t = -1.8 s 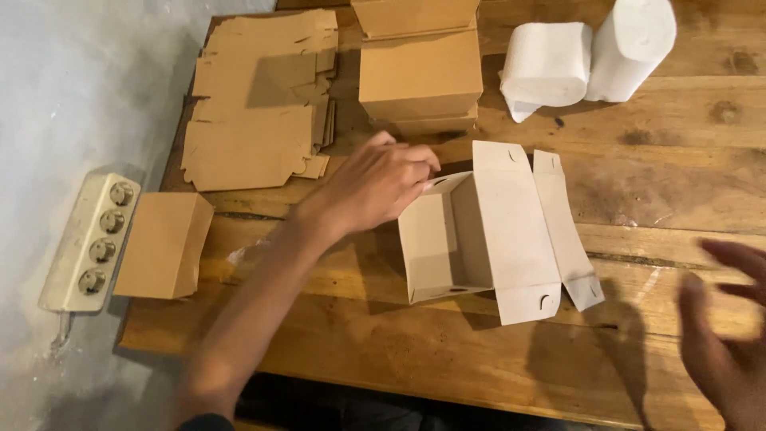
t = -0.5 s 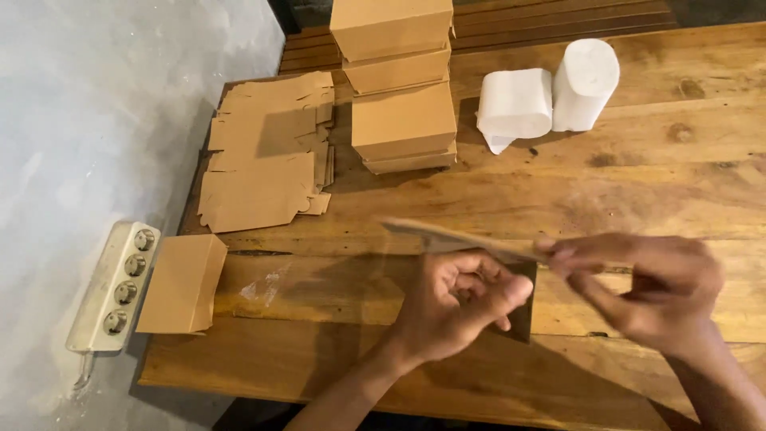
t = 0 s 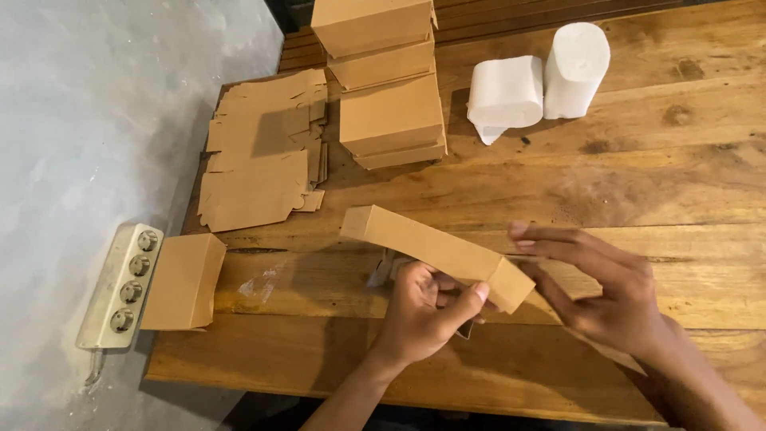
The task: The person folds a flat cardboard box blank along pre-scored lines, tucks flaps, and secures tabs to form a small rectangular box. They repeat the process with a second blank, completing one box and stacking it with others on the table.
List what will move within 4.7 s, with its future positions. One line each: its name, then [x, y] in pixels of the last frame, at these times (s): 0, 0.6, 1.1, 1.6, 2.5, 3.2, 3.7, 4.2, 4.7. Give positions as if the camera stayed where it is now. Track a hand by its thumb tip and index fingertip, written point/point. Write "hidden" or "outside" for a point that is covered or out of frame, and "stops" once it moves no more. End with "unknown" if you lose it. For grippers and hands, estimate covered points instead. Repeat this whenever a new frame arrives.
brown cardboard clamshell box: [437, 257] [417, 237] [420, 251] [423, 253] [424, 253] [428, 243] [449, 243] [476, 213] [533, 171]
left hand: [486, 290]/[490, 287] [471, 268]/[466, 261] [488, 282]/[479, 280] [488, 282]/[478, 277] [478, 276]/[476, 272] [481, 276]/[471, 277] [482, 292]/[463, 265] [406, 246]/[393, 235] [473, 209]/[463, 203]
right hand: [523, 274]/[520, 253] [517, 266]/[506, 252] [494, 274]/[497, 263] [495, 277]/[500, 263] [492, 292]/[498, 275] [480, 293]/[505, 267] [510, 260]/[525, 227] [536, 168]/[549, 128] [521, 204]/[520, 205]

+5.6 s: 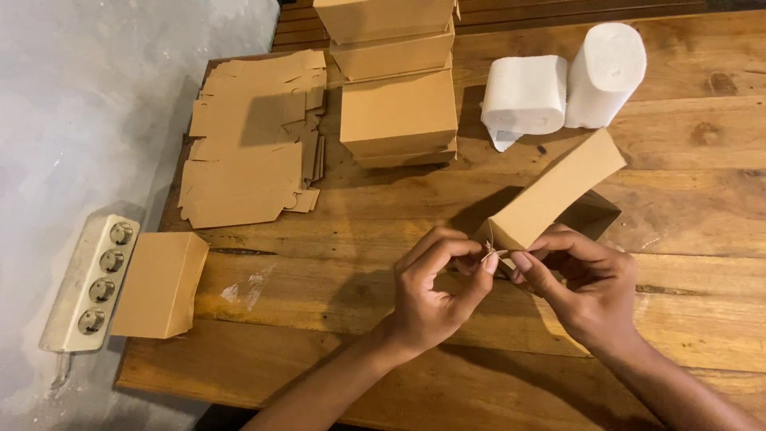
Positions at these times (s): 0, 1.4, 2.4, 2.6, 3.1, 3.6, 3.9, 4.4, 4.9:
brown cardboard clamshell box: [553, 210] [588, 241] [572, 242] [575, 252] [570, 242] [475, 235] [474, 243] [521, 185] [532, 174]
left hand: [494, 259]/[484, 257] [502, 261]/[499, 256] [509, 269]/[497, 266] [507, 273]/[492, 275] [501, 261]/[486, 245] [399, 204]/[395, 200] [399, 210]/[395, 203] [480, 299]/[385, 161] [500, 301]/[408, 176]
right hand: [518, 263]/[522, 257] [527, 259]/[527, 265] [513, 272]/[522, 276] [514, 272]/[521, 276] [506, 273]/[510, 270] [536, 279]/[545, 263] [517, 267]/[524, 211] [577, 202]/[589, 181] [592, 200]/[605, 192]

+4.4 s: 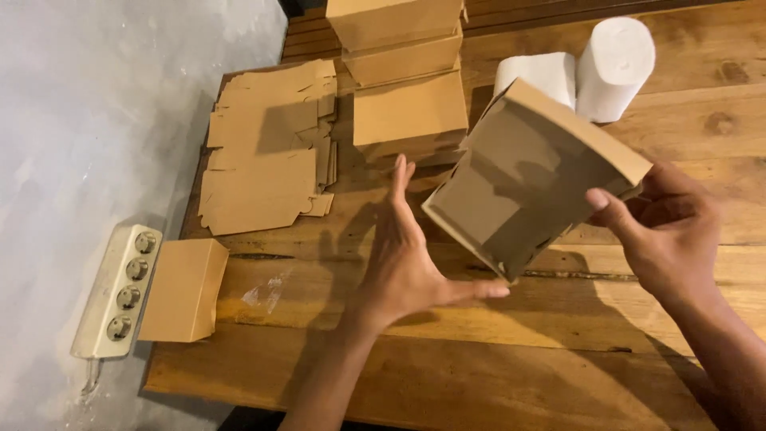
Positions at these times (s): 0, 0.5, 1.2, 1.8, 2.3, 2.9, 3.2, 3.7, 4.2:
brown cardboard clamshell box: [533, 180] [542, 169] [504, 199] [478, 214] [468, 234] [480, 236] [480, 234] [451, 196] [403, 95]
left hand: [496, 292]/[398, 162] [516, 295]/[420, 175] [516, 290]/[469, 202] [509, 286]/[436, 208] [421, 223]/[404, 186] [516, 278]/[507, 208] [486, 295]/[486, 209] [445, 257]/[452, 169] [411, 144]/[398, 74]
right hand: [590, 194]/[601, 173] [604, 192]/[618, 183] [545, 257]/[570, 188] [522, 282]/[530, 221] [531, 270]/[501, 252] [521, 281]/[501, 212] [518, 281]/[504, 211] [579, 200]/[550, 166] [571, 187]/[545, 174]

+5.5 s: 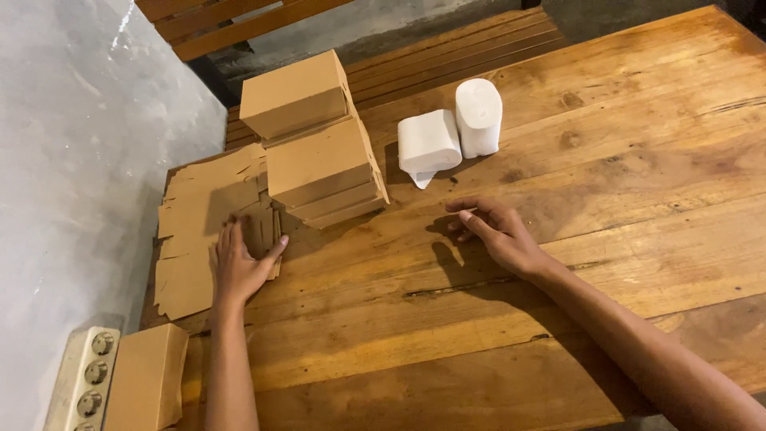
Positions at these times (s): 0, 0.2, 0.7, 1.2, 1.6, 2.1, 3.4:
flat cardboard box blank: [209, 227] [209, 227] [209, 227] [209, 227] [208, 233] [203, 233] [100, 330]
left hand: [289, 240]/[243, 221] [289, 245]/[248, 219] [269, 253]/[249, 233] [264, 285]/[246, 243] [256, 291]/[243, 248] [268, 284]/[243, 252] outside
right hand: [462, 212]/[447, 204] [462, 212]/[446, 203] [463, 215]/[448, 204] [461, 217]/[446, 204] [462, 217]/[446, 207] [459, 219]/[444, 204] [458, 227]/[443, 221]

